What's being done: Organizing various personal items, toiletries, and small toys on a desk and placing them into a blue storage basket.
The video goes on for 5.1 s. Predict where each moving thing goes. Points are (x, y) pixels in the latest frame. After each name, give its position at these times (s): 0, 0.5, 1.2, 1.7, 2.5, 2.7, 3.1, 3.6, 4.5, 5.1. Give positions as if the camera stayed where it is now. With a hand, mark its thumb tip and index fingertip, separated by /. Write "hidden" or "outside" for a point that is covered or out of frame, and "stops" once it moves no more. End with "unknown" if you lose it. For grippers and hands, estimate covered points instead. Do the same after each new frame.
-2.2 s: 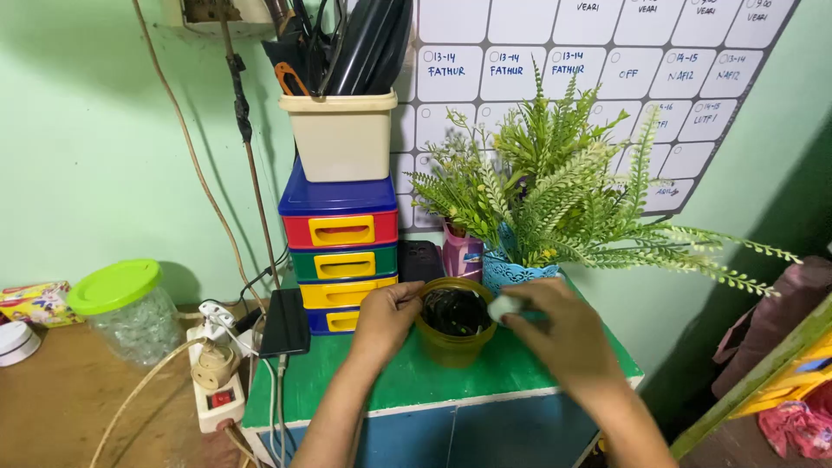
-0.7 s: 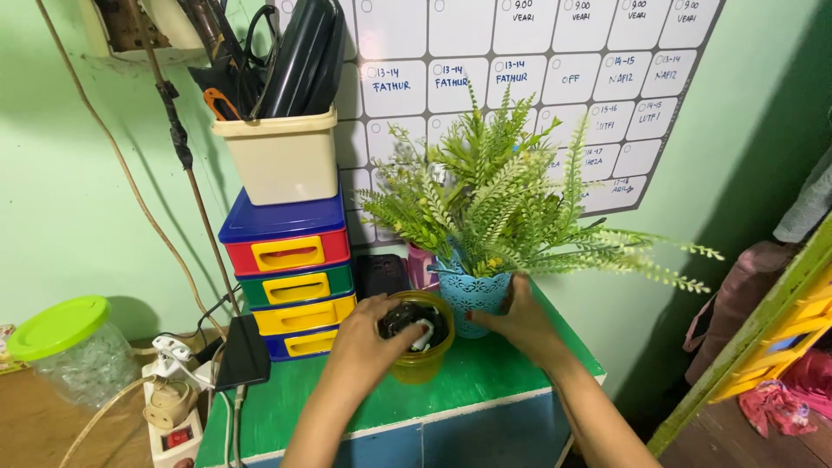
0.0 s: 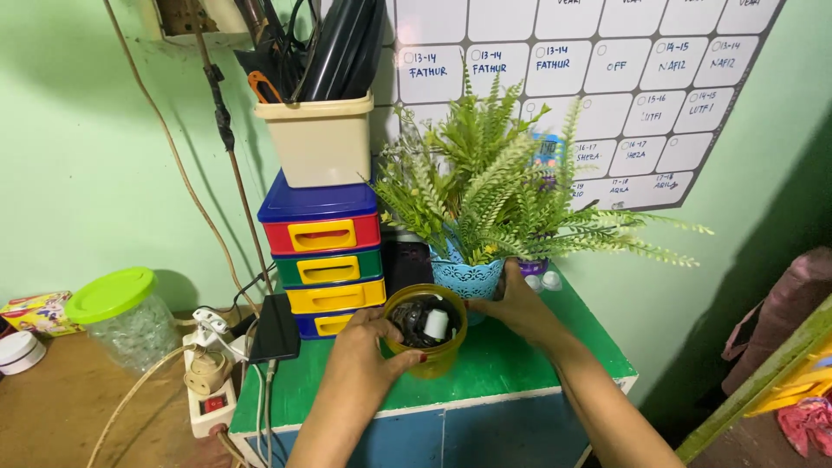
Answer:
yellow translucent plastic tub: (425, 331) (409, 332) (415, 333) (414, 332) (405, 347) (404, 348) (404, 356) (399, 359) (413, 352) (413, 346)
blue lace vase with artificial plants: (468, 257) (465, 260) (468, 261) (468, 261) (468, 261) (468, 261) (468, 261) (468, 261) (471, 260) (486, 262)
pair of small clear plastic caps: (543, 281) (543, 281) (536, 290) (513, 310) (485, 328) (464, 320) (392, 301) (381, 315) (405, 310) (405, 310)
left hand: (417, 361)/(395, 343) (404, 358)/(381, 340) (392, 330)/(378, 300) (386, 321)/(382, 301) (368, 325)/(384, 306) (367, 324)/(385, 305) (372, 328)/(398, 312) (367, 324)/(380, 303) (380, 315)/(382, 332) (381, 315)/(380, 344)
right hand: (468, 306)/(493, 279) (476, 315)/(482, 262) (531, 298)/(537, 280) (509, 322)/(515, 308) (492, 339)/(491, 316) (472, 331)/(470, 303) (397, 310)/(390, 294) (394, 314)/(379, 295) (445, 294)/(493, 243) (465, 296)/(505, 258)

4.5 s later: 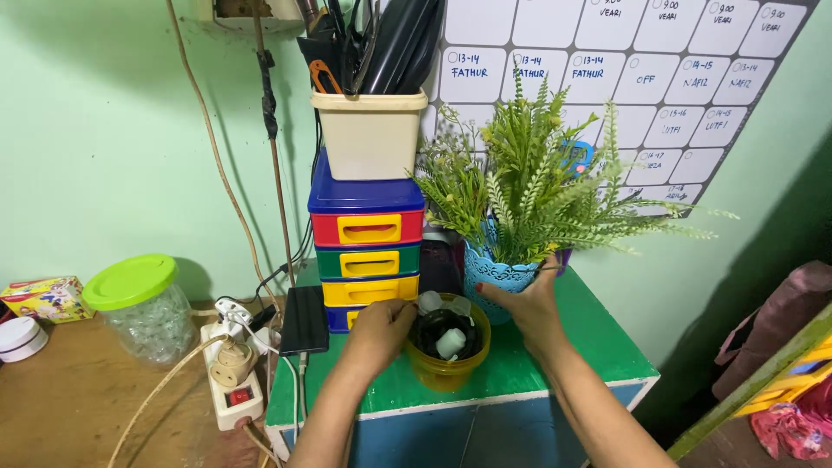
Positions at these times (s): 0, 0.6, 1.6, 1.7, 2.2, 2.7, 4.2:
yellow translucent plastic tub: (447, 343) (449, 337) (497, 310) (505, 305) (540, 291) hidden (545, 292)
blue lace vase with artificial plants: (503, 256) (515, 259) (595, 274) (601, 276) (624, 290) (577, 307) (370, 352)
left hand: (413, 306)/(412, 323) (415, 306)/(412, 335) (472, 301)/(465, 298) (481, 295)/(473, 294) (521, 280)/(507, 280) (506, 290)/(505, 279) (388, 418)/(382, 377)
right hand: (479, 288)/(525, 240) (495, 291)/(534, 256) (580, 308)/(626, 264) (586, 310)/(633, 264) (610, 329)/(650, 297) (567, 345)/(599, 292) (387, 421)/(375, 367)

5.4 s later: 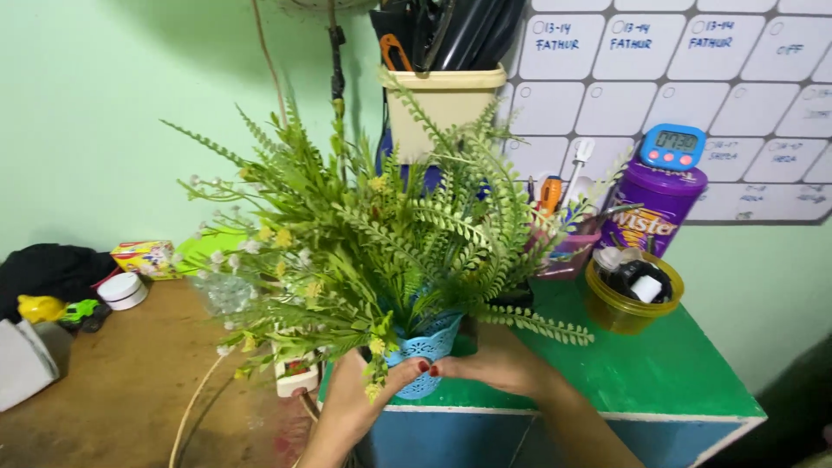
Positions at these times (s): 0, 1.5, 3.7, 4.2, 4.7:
blue lace vase with artificial plants: (413, 319) (413, 336) (415, 334) (408, 327) (397, 316)
left hand: (420, 365)/(410, 358) (379, 376)/(359, 328) unknown
right hand: (437, 370)/(436, 297) (423, 407)/(400, 404) (468, 445)/(472, 406) (497, 377)/(493, 350) (501, 336)/(494, 313)

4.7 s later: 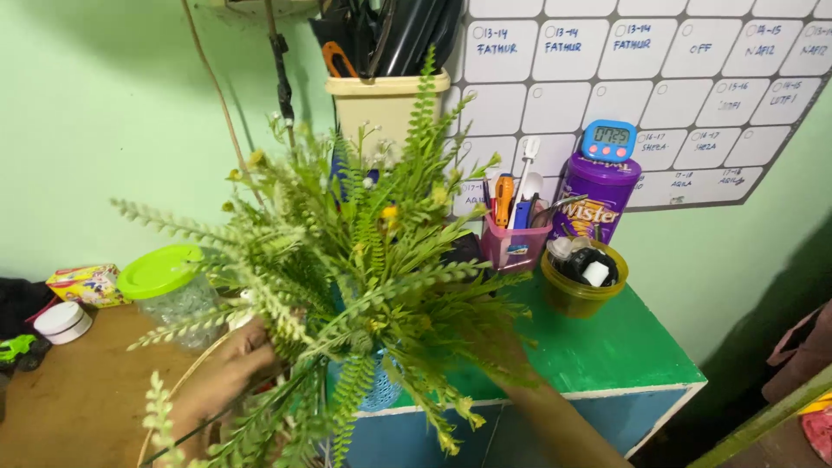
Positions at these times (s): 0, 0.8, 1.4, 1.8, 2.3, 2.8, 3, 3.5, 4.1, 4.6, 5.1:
yellow translucent plastic tub: (582, 277) (582, 277) (586, 291) (540, 299) (535, 300) (522, 292) stops
clear jar with lime green lid: (170, 295) (170, 295) (170, 295) (170, 295) (170, 295) (170, 295) (170, 295) (170, 295) (170, 295) (150, 287) (161, 289)
left hand: (272, 352)/(275, 332) (280, 353)/(296, 321) (261, 386)/(281, 348) (264, 392)/(279, 351) (266, 395)/(278, 363) (236, 415)/(253, 377) (221, 435)/(243, 406) outside/(106, 449) (96, 403)/(92, 358) (144, 337)/(115, 289) (162, 321)/(150, 284)
right hand: (462, 340)/(454, 319) (513, 392)/(506, 378) (569, 317)/(602, 297) (528, 329)/(552, 309) (523, 332)/(557, 299) (466, 411)/(476, 377) outside/(392, 422) (36, 458)/(39, 414) (90, 335)/(121, 268) (115, 312)/(145, 254) (108, 316)/(134, 268)

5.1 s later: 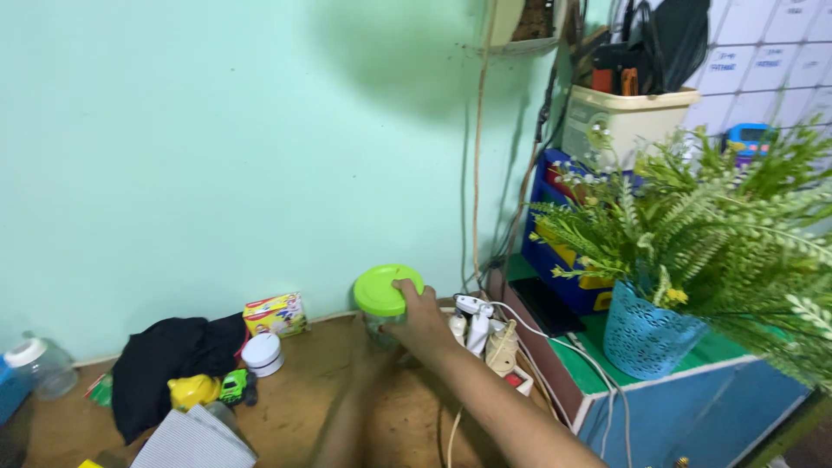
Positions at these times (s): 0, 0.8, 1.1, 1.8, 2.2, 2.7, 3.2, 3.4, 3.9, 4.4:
clear jar with lime green lid: (387, 306) (410, 327) (438, 352) (615, 421) (710, 425) outside outside outside outside outside
left hand: (407, 334)/(377, 302) (453, 368)/(397, 321) (475, 396)/(400, 351) (668, 460)/(575, 408) outside/(652, 419) outside/(777, 415) outside outside outside/(817, 258) outside/(813, 261)
right hand: (382, 330)/(395, 282) (412, 361)/(421, 290) (459, 400)/(457, 313) outside/(646, 386) outside/(737, 386) outside outside outside outside outside

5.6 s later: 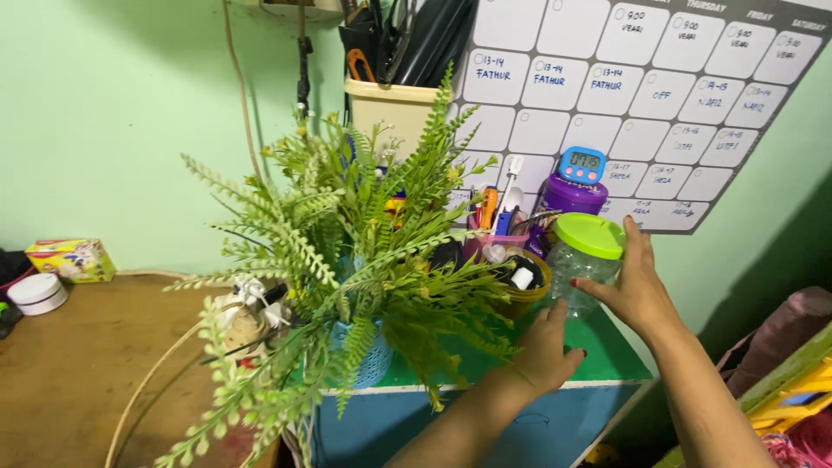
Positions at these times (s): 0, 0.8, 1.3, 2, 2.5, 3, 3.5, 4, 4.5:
clear jar with lime green lid: (584, 263) (553, 265) hidden hidden hidden hidden hidden hidden hidden
left hand: (583, 354)/(561, 298) (457, 413)/(471, 396) (205, 448)/(242, 433) (86, 354)/(93, 321) (41, 353)/(34, 314) outside outside outside outside
right hand: (575, 287)/(632, 220) (483, 353)/(495, 334) (248, 398)/(245, 374) (98, 339)/(92, 301) (77, 330)/(80, 300) (34, 311)/(36, 266) (40, 308)/(31, 272) (48, 305)/(41, 268) (57, 309)/(75, 271)

